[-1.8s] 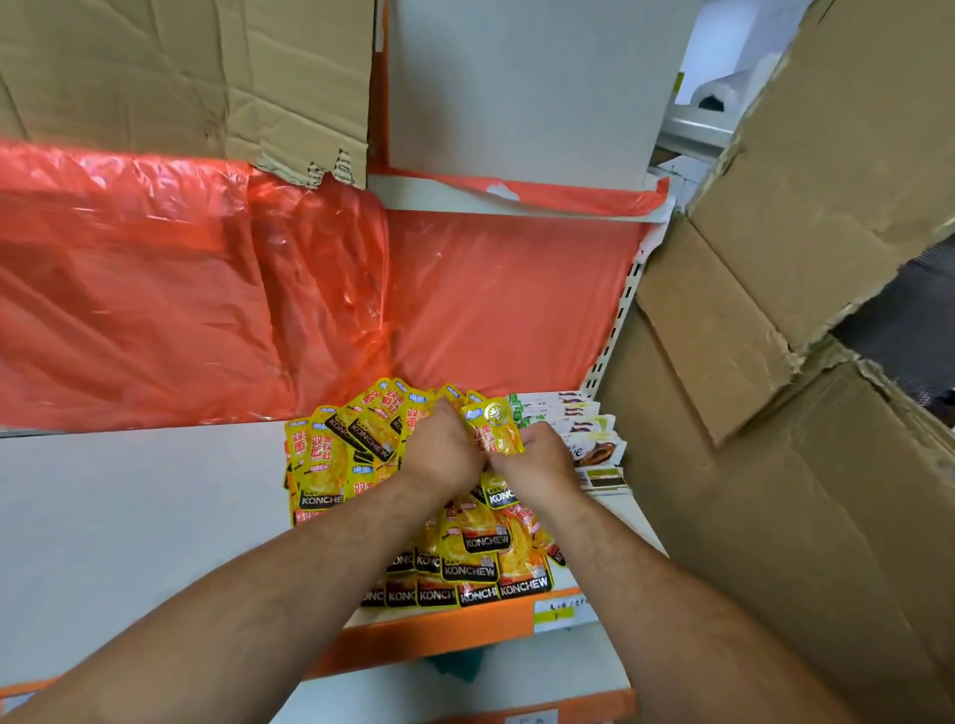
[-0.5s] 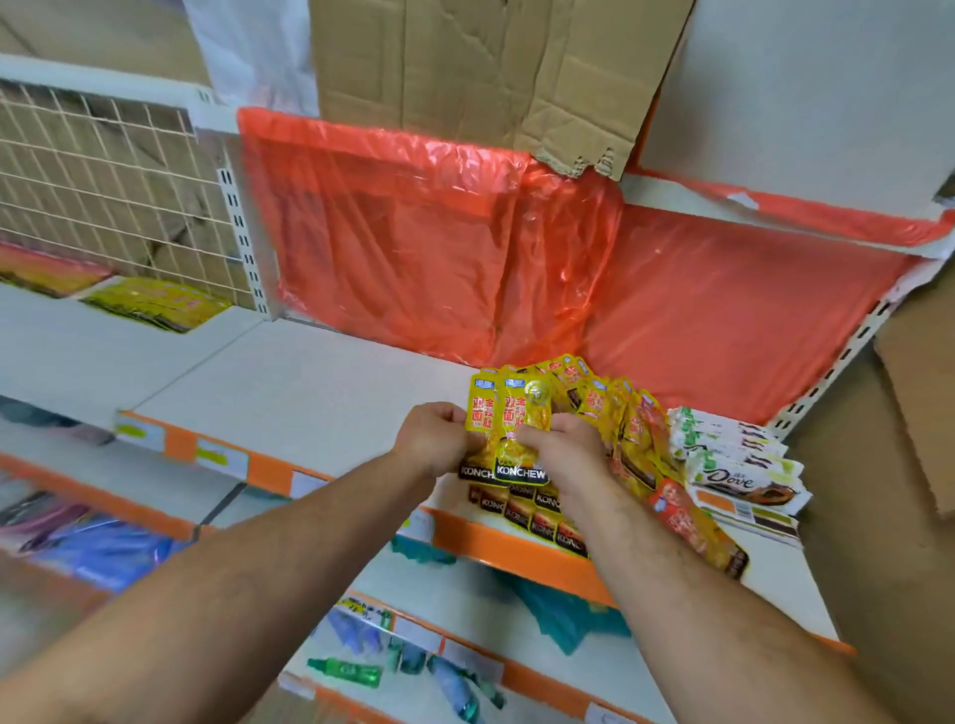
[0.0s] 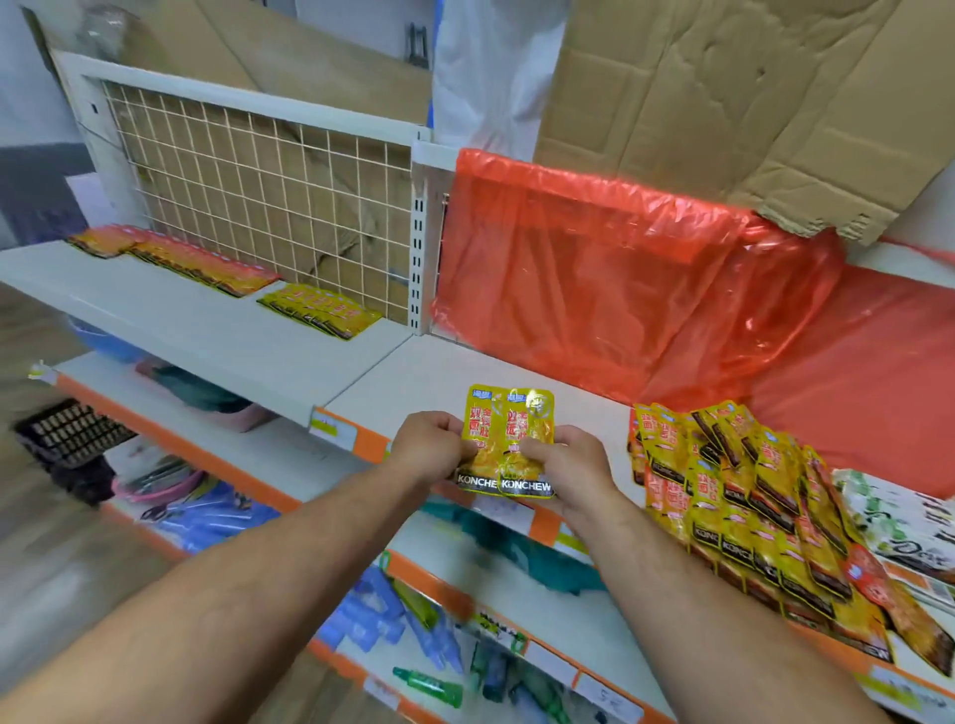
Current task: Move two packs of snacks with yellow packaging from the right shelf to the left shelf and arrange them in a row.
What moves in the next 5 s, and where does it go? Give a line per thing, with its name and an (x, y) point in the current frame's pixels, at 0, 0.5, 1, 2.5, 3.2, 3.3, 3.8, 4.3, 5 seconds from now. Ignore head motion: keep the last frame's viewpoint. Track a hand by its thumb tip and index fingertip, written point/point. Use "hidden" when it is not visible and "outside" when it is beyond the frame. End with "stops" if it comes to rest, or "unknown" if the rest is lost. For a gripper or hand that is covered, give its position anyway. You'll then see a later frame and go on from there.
yellow Konchew snack pack: (482, 437) (332, 411) (328, 369) (377, 340) (367, 335) (367, 335) (367, 326) stops
yellow Konchew snack pack: (527, 442) (376, 412) (365, 370) (394, 346) (385, 338) (386, 338) (381, 335) stops
left hand: (469, 453)/(462, 447) (307, 421)/(307, 409) (314, 368)/(309, 358) (351, 319)/(354, 318) (348, 306)/(356, 299) (347, 306)/(355, 300) (348, 306)/(360, 305) (372, 328)/(386, 324) (472, 420)/(487, 393)
right hand: (514, 449)/(519, 446) (352, 417)/(360, 413) (353, 366)/(355, 362) (381, 341)/(385, 337) (381, 328)/(386, 334) (381, 329)/(386, 335) (379, 323)/(388, 330) (391, 342)/(422, 342) (490, 433)/(531, 422)

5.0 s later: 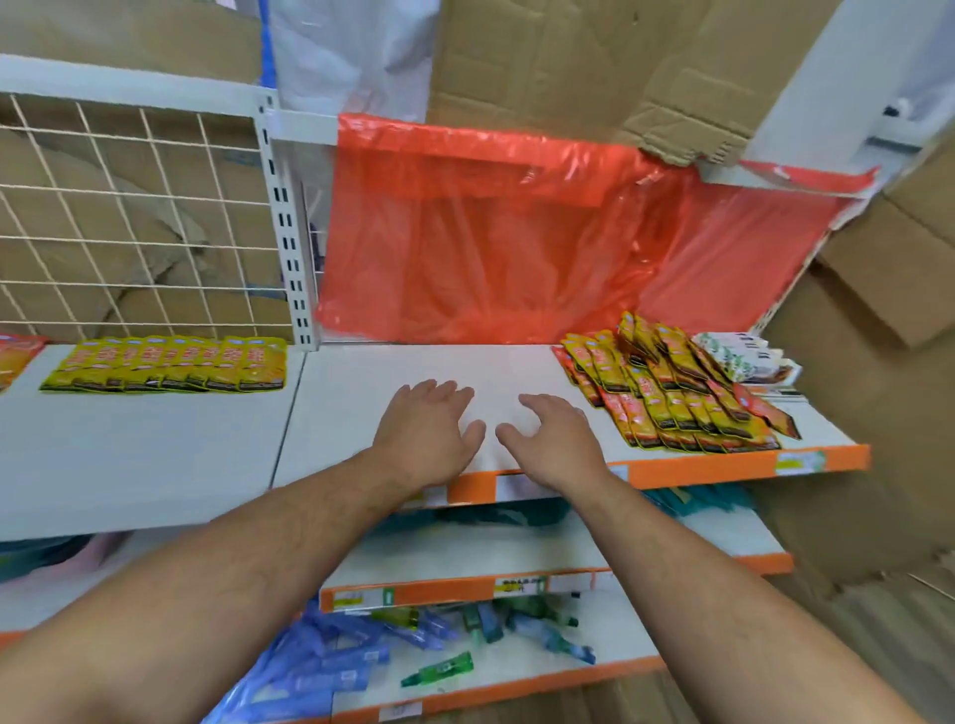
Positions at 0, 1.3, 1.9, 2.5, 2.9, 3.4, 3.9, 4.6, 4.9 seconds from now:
yellow Konchew snack pack: hidden (636, 322) (620, 320) (566, 335) (495, 355) (310, 419) (229, 393) (168, 330) (168, 329)
yellow Konchew snack pack: hidden (652, 334) (638, 326) (588, 332) (521, 350) (358, 408) (283, 384) (271, 363) (275, 360)
left hand: (482, 420)/(471, 386) (637, 328)/(617, 324) (609, 344)/(615, 340) (568, 358)/(563, 346) (496, 382)/(498, 369) (318, 447)/(298, 439) (234, 418)/(224, 407) (178, 350)/(145, 348) (170, 348)/(154, 334)
right hand: (504, 424)/(524, 396) (677, 348)/(682, 349) (645, 336)/(637, 332) (594, 344)/(595, 333) (532, 365)/(535, 351) (371, 423)/(375, 407) (294, 389)/(299, 382) (280, 369)/(285, 362) (287, 364)/(293, 365)

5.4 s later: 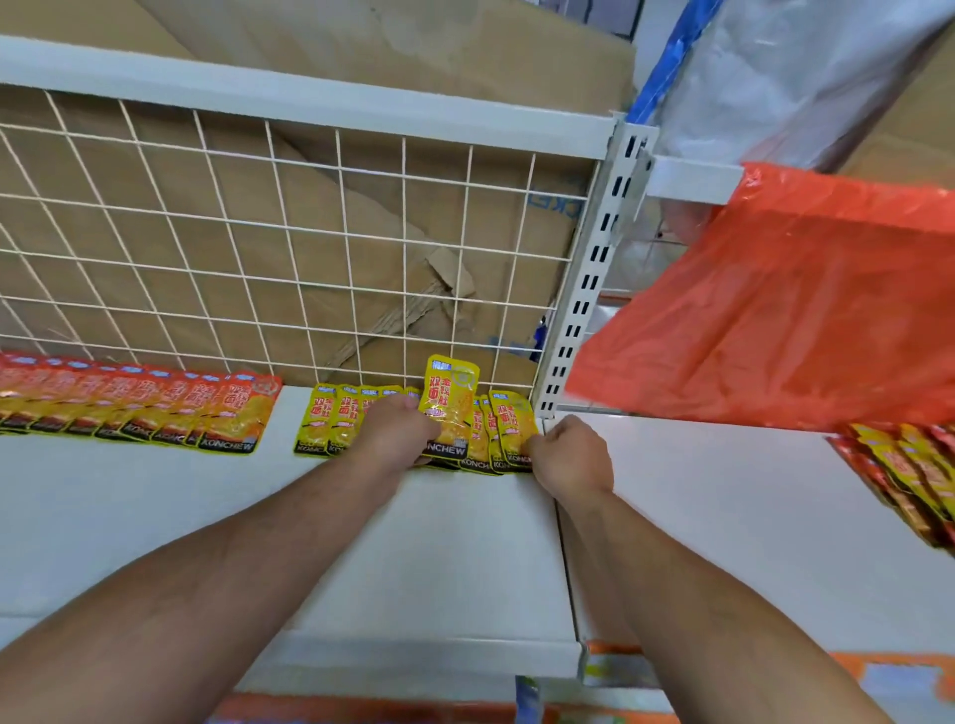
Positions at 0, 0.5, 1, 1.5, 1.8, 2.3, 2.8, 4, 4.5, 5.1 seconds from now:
yellow Konchew snack pack: (448, 408) (430, 452) (363, 470) (321, 447) (321, 446) (318, 444) (316, 434) stops
left hand: (438, 429)/(430, 422) (424, 478)/(409, 463) (352, 486)/(337, 497) (302, 448)/(290, 452) (304, 449)/(292, 445) (303, 453)/(293, 449) (350, 490)/(355, 449) outside/(924, 626) outside outside
right hand: (538, 438)/(547, 444) (459, 477)/(464, 491) (386, 481)/(395, 495) (336, 461)/(342, 476) (338, 460)/(347, 472) (328, 457)/(341, 469) (389, 485)/(397, 491) outside outside outside

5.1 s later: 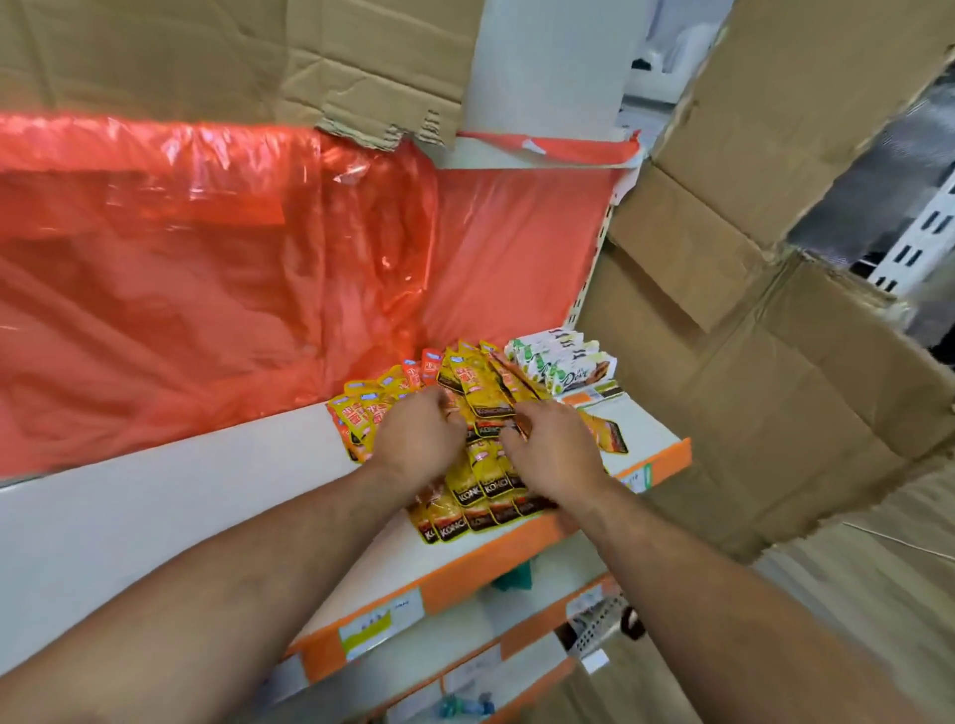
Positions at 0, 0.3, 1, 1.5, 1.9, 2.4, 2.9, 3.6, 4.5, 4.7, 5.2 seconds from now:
yellow Konchew snack pack: hidden hidden hidden hidden (431, 361) (374, 369) (243, 441) outside outside outside outside
yellow Konchew snack pack: (480, 384) (480, 384) (456, 381) (450, 382) (458, 375) (410, 392) (274, 438) (10, 639) outside outside outside
left hand: (453, 412)/(449, 412) (443, 401)/(439, 383) (441, 398)/(433, 387) (439, 397)/(428, 405) (431, 388)/(431, 378) (368, 410)/(369, 388) (249, 455)/(236, 444) outside unknown
right hand: (504, 425)/(514, 413) (484, 409)/(493, 384) (452, 401)/(454, 373) (450, 396)/(458, 362) (451, 391)/(468, 364) (414, 381)/(428, 387) (266, 431)/(284, 449) (17, 663)/(15, 626) outside outside outside

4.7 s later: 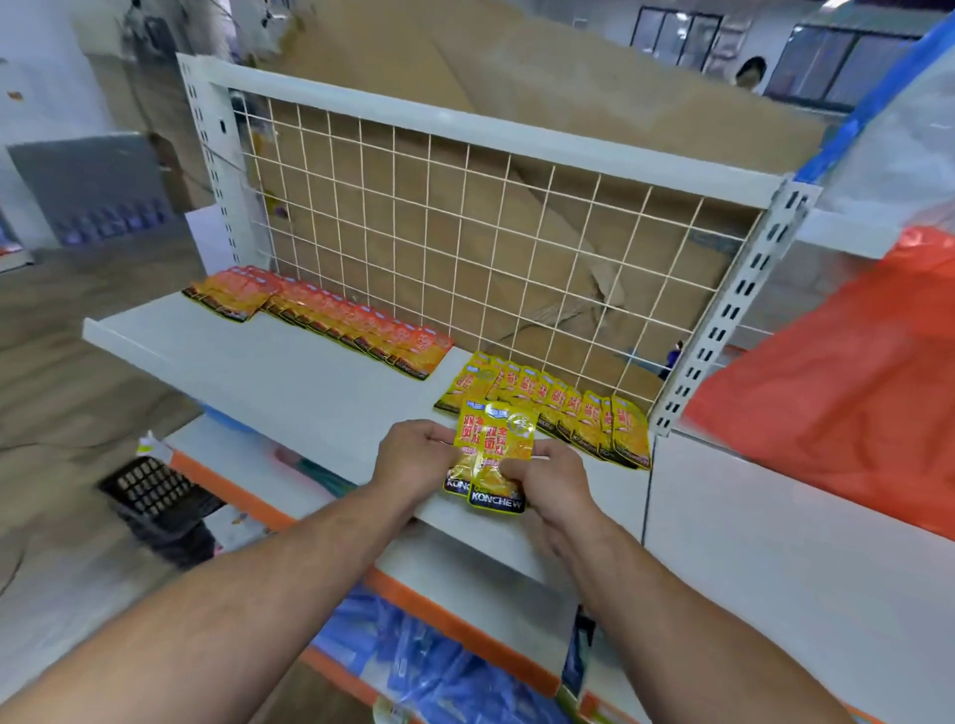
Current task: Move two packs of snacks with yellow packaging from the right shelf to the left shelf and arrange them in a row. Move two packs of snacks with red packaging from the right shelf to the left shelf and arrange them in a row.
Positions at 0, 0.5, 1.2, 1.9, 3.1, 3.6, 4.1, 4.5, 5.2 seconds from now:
yellow Konchew snack pack: (467, 448) (473, 404) (472, 402) (474, 400) (474, 391) stops
yellow Konchew snack pack: (503, 457) (501, 412) (494, 403) stops
left hand: (457, 455)/(461, 444) (459, 398)/(463, 390) (457, 395)/(460, 388) (459, 373)/(454, 370) (518, 420)/(538, 387) (661, 535)/(687, 491) outside/(938, 675) outside outside
right hand: (497, 471)/(509, 456) (500, 418)/(528, 408) (495, 401)/(517, 398) (501, 405)/(515, 404) (521, 433)/(559, 419) (682, 567)/(743, 546) outside outside outside

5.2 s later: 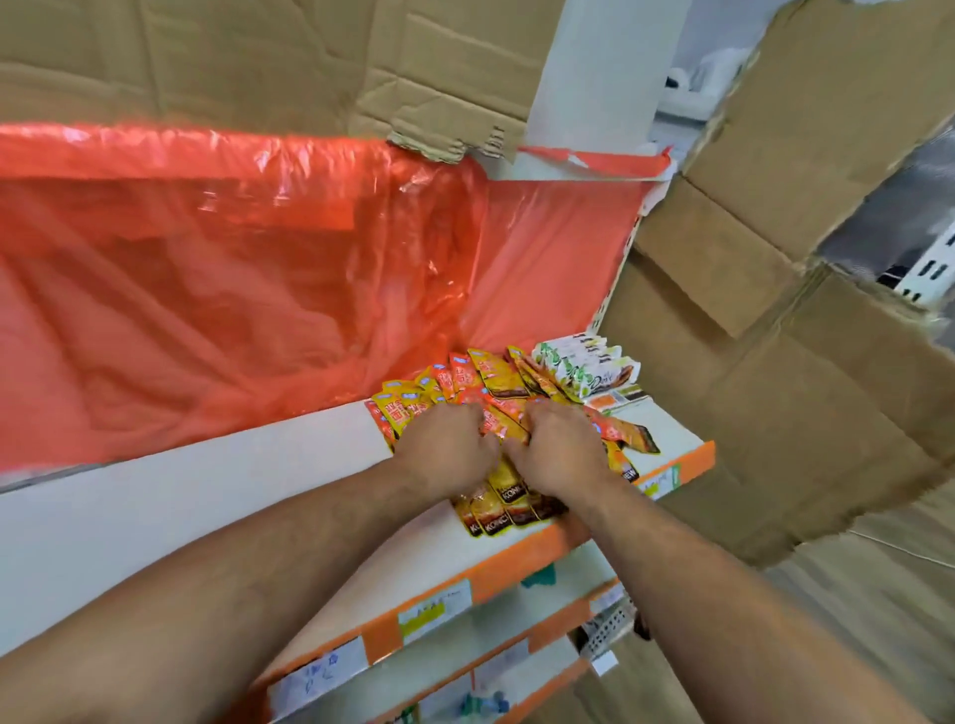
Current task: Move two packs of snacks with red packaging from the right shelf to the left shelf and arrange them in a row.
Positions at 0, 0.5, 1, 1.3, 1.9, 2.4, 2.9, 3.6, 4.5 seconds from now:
red Konchew snack pack: hidden (489, 425) (452, 446) (354, 494) outside outside hidden hidden hidden
red Konchew snack pack: hidden (505, 415) (485, 435) (402, 477) (63, 680) outside outside hidden hidden
left hand: (487, 431)/(470, 436) (490, 444)/(495, 441) (453, 450)/(462, 433) (366, 496)/(378, 466) outside outside unknown
right hand: (504, 438)/(529, 423) (505, 459)/(521, 422) (489, 440)/(489, 440) (392, 505)/(391, 466) (73, 700)/(61, 678) outside outside unknown

